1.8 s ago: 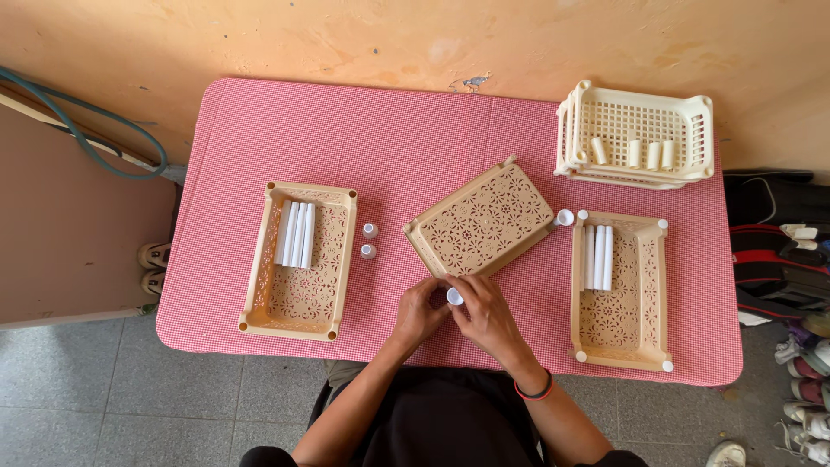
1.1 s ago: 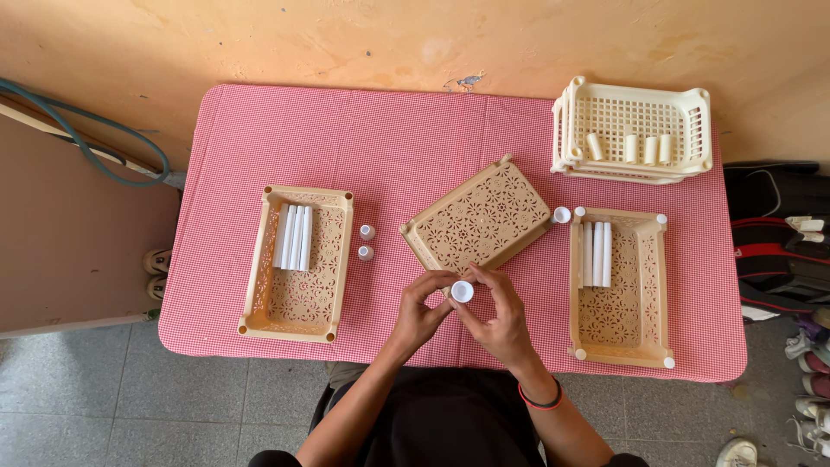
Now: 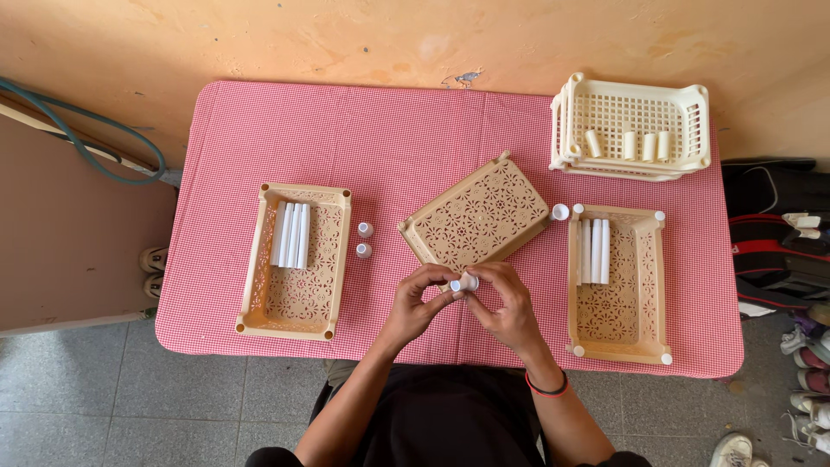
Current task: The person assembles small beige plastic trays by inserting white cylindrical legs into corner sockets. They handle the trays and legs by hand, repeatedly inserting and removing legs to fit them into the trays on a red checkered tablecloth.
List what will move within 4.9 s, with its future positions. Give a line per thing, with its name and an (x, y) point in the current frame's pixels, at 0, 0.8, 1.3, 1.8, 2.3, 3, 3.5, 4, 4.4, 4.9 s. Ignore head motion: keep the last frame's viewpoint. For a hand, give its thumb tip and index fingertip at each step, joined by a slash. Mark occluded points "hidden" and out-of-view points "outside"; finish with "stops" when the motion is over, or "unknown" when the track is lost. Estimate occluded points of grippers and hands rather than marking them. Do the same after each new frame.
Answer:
small white plastic foot: (464, 283) (464, 269) (469, 272) (452, 268) (435, 256) (402, 265) (363, 273) (349, 266) (348, 268) (362, 261)
left hand: (458, 296)/(459, 282) (456, 280)/(458, 260) (457, 277)/(466, 259) (454, 281)/(453, 259) (439, 271)/(434, 247) (407, 278)/(399, 256) (354, 283)/(369, 278) (349, 300)/(340, 272) (360, 304)/(337, 277) (440, 303)/(435, 276)
right hand: (463, 297)/(468, 271) (460, 283)/(465, 262) (460, 287)/(464, 268) (459, 280)/(460, 263) (445, 266)/(445, 251) (410, 275)/(405, 255) (359, 282)/(358, 263) (343, 272)/(345, 259) (344, 275)/(348, 262) (503, 223)/(516, 208)

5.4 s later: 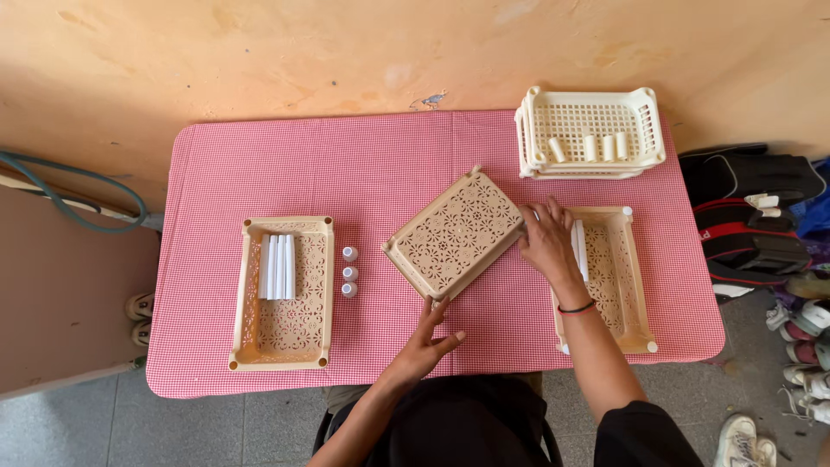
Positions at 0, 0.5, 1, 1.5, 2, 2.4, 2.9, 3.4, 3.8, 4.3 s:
beige perforated plastic tray: (456, 235) (450, 229) (452, 221) (444, 222) (440, 226) (436, 223) (449, 226) stops
small white plastic foot: (528, 231) (520, 236) (513, 262) (490, 286) (486, 290) (465, 294) (437, 296) stops
left hand: (461, 334)/(447, 294) (440, 302)/(419, 264) (427, 264)/(403, 229) (437, 271)/(414, 231) (467, 304)/(437, 261) (453, 297)/(426, 259) (418, 279)/(410, 252) (430, 319)/(427, 284) (426, 312)/(426, 292) (428, 311)/(426, 295)
right hand: (525, 235)/(523, 207) (513, 247)/(521, 221) (508, 269)/(513, 245) (479, 295)/(487, 268) (500, 238)/(519, 216) (506, 236)/(511, 225) (502, 278)/(505, 259) (438, 318)/(448, 289) (429, 312)/(438, 291) (432, 314)/(432, 292)

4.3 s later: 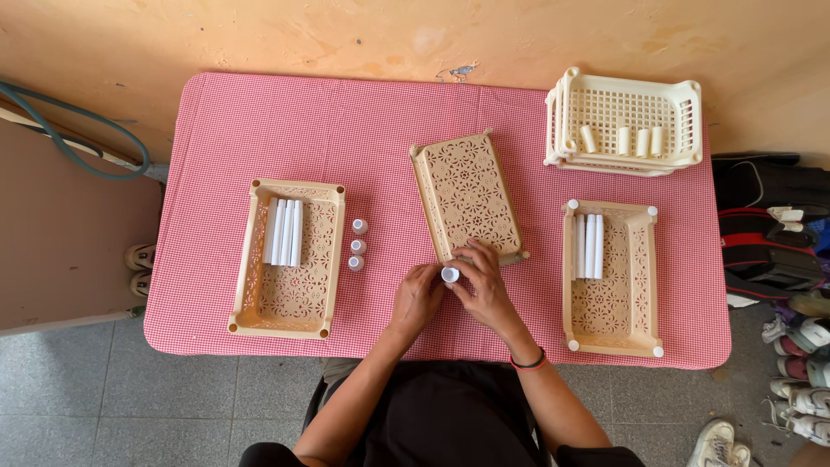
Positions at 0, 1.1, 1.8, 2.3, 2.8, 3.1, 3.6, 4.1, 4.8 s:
left hand: (441, 283)/(441, 266) (442, 286)/(443, 265) (440, 285)/(442, 265) (446, 284)/(441, 265) (453, 287)/(451, 271) (461, 287)/(461, 269) (453, 287)/(454, 271) (453, 287)/(454, 272) (464, 295)/(463, 281)
right hand: (446, 286)/(448, 264) (440, 286)/(455, 267) (440, 285)/(455, 267) (444, 286)/(447, 268) (456, 290)/(460, 267) (452, 293)/(465, 257) (464, 291)/(468, 266) (464, 291)/(468, 266) (456, 294)/(460, 270)

